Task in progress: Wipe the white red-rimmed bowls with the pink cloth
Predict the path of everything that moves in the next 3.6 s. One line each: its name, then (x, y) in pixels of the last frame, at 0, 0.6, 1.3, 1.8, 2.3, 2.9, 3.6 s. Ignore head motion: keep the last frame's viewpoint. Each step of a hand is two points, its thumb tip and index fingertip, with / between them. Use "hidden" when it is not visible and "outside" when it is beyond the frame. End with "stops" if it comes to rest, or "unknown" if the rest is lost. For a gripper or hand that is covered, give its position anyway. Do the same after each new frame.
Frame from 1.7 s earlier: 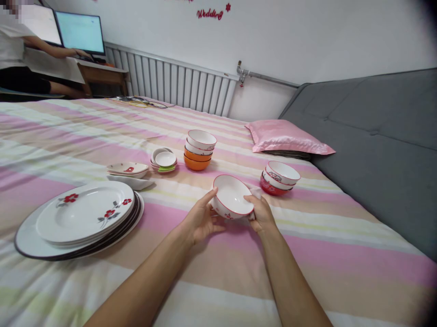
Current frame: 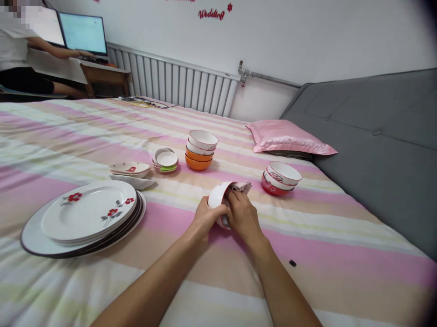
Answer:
white red-rimmed bowl: (221, 199) (224, 196) (229, 199) (234, 199) (225, 196) (230, 204) (223, 204)
pink cloth: (236, 191) (238, 196) (234, 208) (242, 207) (256, 196) (276, 180) (230, 200)
left hand: (230, 210)/(225, 200) (233, 206)/(217, 195) (239, 208)/(222, 191) (242, 213)/(227, 191) (233, 200)/(222, 189) (238, 209)/(222, 196) (228, 214)/(220, 201)
right hand: (230, 206)/(223, 190) (227, 211)/(219, 198) (225, 209)/(219, 203) (236, 197)/(234, 191) unknown

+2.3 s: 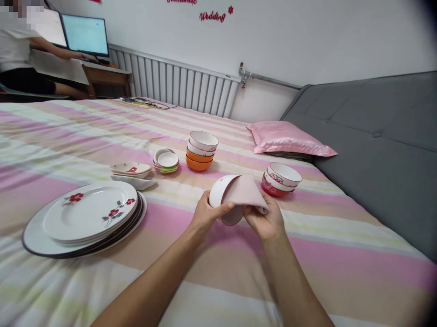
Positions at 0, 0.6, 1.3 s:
white red-rimmed bowl: (226, 197) (231, 205) (224, 205)
pink cloth: (257, 197) (277, 182) (231, 201)
left hand: (234, 202)/(223, 190) (239, 210)/(223, 197) (229, 215)/(222, 202)

